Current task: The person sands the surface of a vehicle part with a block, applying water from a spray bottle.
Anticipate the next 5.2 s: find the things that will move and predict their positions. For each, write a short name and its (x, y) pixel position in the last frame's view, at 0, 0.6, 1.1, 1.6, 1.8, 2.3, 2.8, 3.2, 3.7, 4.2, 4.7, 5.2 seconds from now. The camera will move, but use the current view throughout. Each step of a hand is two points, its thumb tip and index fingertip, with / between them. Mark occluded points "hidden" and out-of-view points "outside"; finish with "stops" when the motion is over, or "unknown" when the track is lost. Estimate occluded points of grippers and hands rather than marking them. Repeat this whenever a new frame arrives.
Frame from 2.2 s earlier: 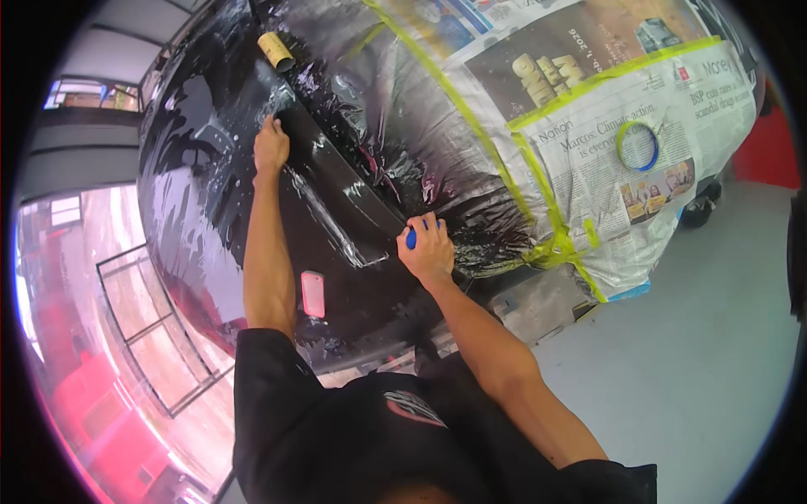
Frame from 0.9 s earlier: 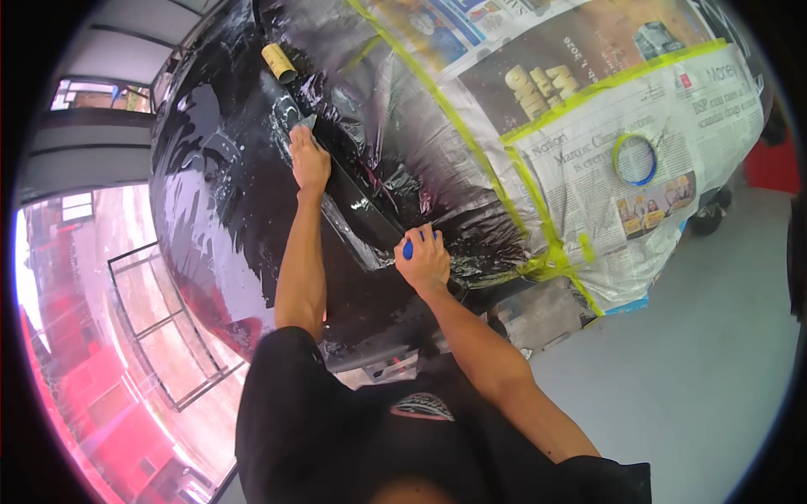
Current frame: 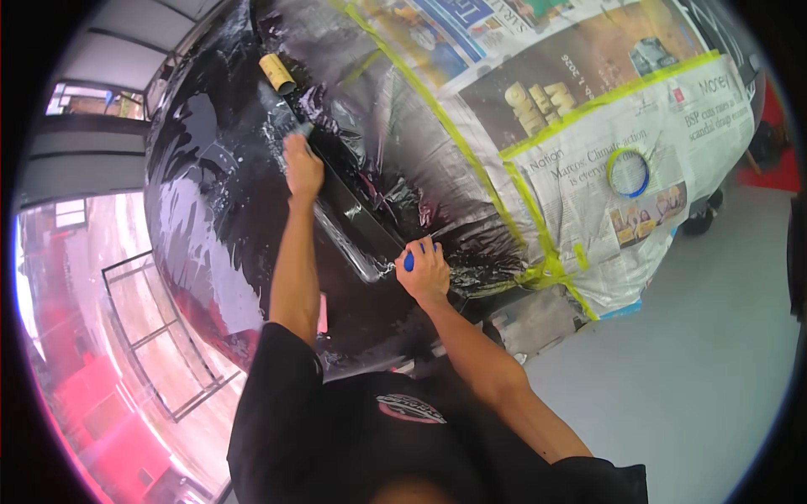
gray sanding block: (300, 136) (348, 188) (334, 170) (294, 152) (352, 182) (387, 218) (385, 234) (363, 242) (369, 253) (403, 278) (355, 227) (308, 201)
blue cloth: (410, 260) (419, 259) (418, 259) (408, 259) (422, 256) (425, 255) (424, 257) (403, 258) (409, 253) (422, 258) (421, 264) (435, 272)
left hand: (313, 155)/(309, 135) (354, 207)/(344, 178) (344, 181)/(331, 162) (312, 160)/(290, 142) (373, 198)/(348, 175) (401, 234)/(382, 203) (398, 256)/(383, 224) (376, 254)/(360, 230) (386, 261)/(364, 239) (425, 291)/(399, 267) (371, 233)/(344, 215) (325, 200)/(296, 189)
right hand: (403, 252)/(411, 248) (412, 250)/(419, 247) (412, 250)/(417, 247) (401, 248)/(408, 246) (416, 246)/(424, 244) (419, 246)/(426, 244) (418, 247)/(424, 245) (396, 252)/(407, 242) (402, 245)/(412, 238) (404, 242)/(413, 250) (403, 251)/(411, 254) (425, 262)/(430, 258)

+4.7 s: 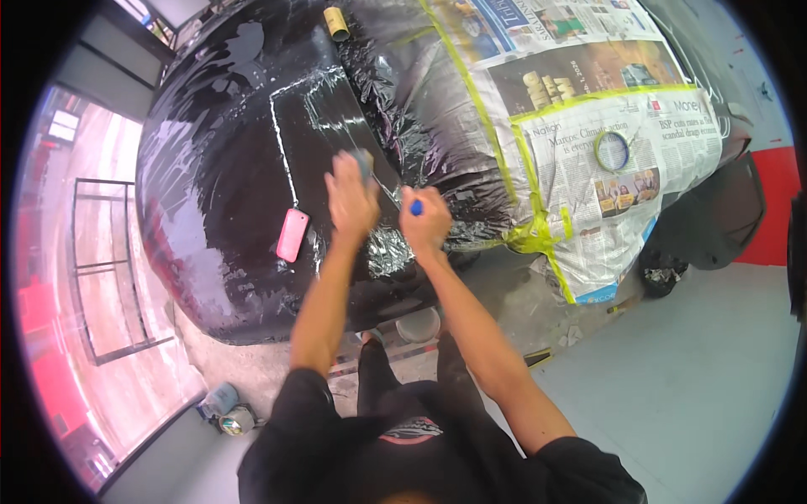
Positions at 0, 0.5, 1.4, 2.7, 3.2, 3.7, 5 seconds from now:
gray sanding block: (358, 169) (324, 133) (337, 119) (321, 103) (330, 125) (373, 163) (332, 137)
blue cloth: (417, 207) (422, 230) (419, 232) (417, 232) (419, 232) (431, 235) (429, 230)
left hand: (372, 178)/(353, 154) (339, 137)/(317, 119) (352, 126)/(331, 107) (337, 107)/(318, 92) (347, 137)/(329, 115) (390, 181)/(373, 150) (352, 145)/(327, 128)
right hand: (404, 189)/(409, 196) (414, 219)/(420, 215) (415, 220)/(421, 217) (412, 219)/(418, 217) (414, 220)/(420, 219) (425, 224)/(431, 222) (423, 219)/(428, 216)

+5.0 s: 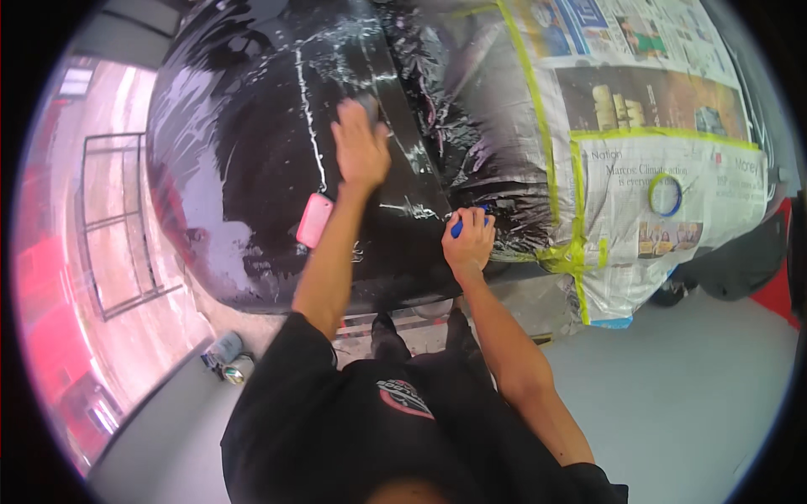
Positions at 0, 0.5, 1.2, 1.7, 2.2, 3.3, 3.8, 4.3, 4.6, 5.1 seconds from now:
gray sanding block: (363, 113) (380, 144) (419, 297) (437, 275) (454, 254) (403, 140) (399, 111) (392, 86) (379, 69) (389, 23)
blue cloth: (459, 227) (482, 234) (409, 321) (457, 251) (358, 153) (370, 146) (347, 104) (345, 112) (342, 116) (361, 106)
left hand: (385, 124)/(358, 101) (390, 152)/(380, 142) (408, 327)/(430, 307) (463, 218)/(466, 245) (353, 155)/(343, 143) (367, 152)/(355, 140) (344, 105)/(329, 94) (345, 110)/(332, 100) (343, 114)/(330, 104) (361, 106)/(347, 95)
right hand: (455, 214)/(461, 212) (476, 216)/(480, 217) (411, 310)/(402, 291) (459, 252)/(467, 221) (446, 274)/(458, 238) (394, 157)/(403, 119) (395, 136)/(403, 101) (382, 107)/(392, 72) (370, 86)/(380, 52) (377, 35)/(390, 8)

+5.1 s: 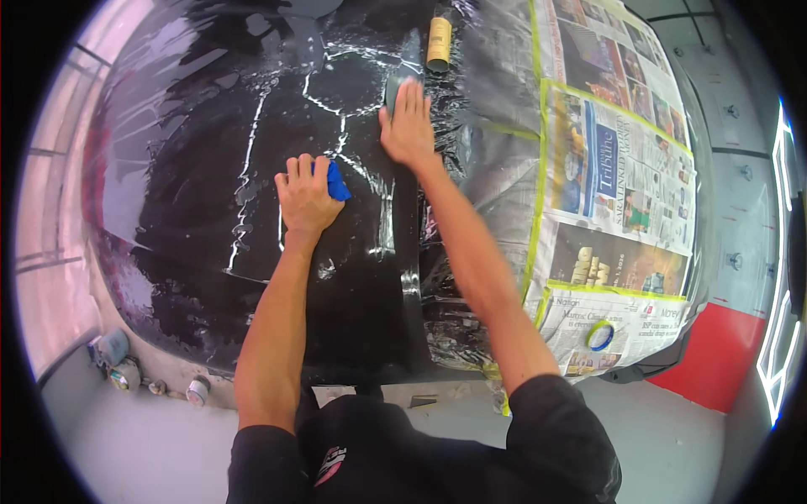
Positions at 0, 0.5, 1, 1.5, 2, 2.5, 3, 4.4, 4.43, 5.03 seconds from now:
gray sanding block: (398, 97) (400, 91) (375, 122) (359, 160) (345, 192) (340, 170) (326, 184) (349, 137) (357, 110) (375, 64)
blue cloth: (335, 181) (334, 186) (320, 194) (311, 199) (314, 202) (315, 199) (230, 182) (236, 177) (240, 174) (250, 166)
left hand: (335, 181)/(326, 164) (334, 184)/(323, 166) (320, 193)/(308, 178) (310, 198)/(298, 181) (313, 199)/(301, 181) (312, 200)/(302, 183) (227, 185)/(219, 160) (237, 179)/(222, 155) (242, 176)/(226, 151) (243, 168)/(233, 146)
right hand: (381, 106)/(406, 80) (379, 106)/(404, 81) (358, 140)/(378, 109) (341, 182)/(361, 146) (335, 213)/(348, 174) (330, 187)/(346, 147) (315, 202)/(331, 161) (332, 157)/(360, 116) (340, 132)/(368, 96) (353, 88)/(377, 62)

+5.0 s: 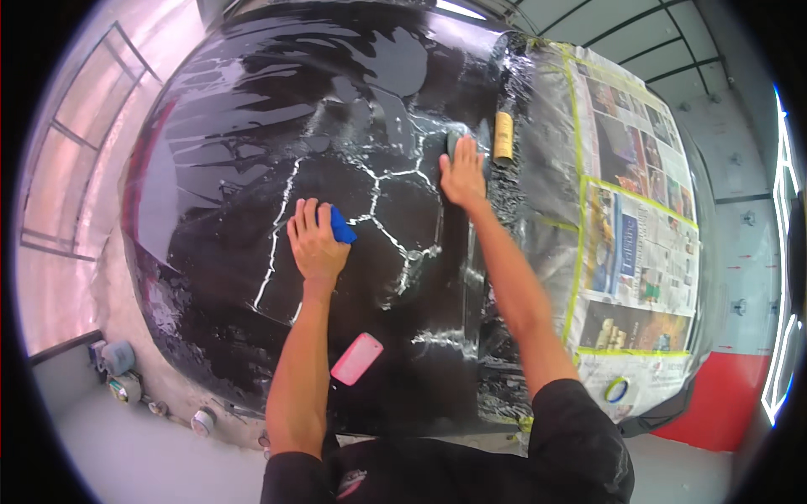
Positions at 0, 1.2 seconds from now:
gray sanding block: (458, 146) (434, 195)
right hand: (437, 167)/(458, 144) (422, 213)/(442, 180)

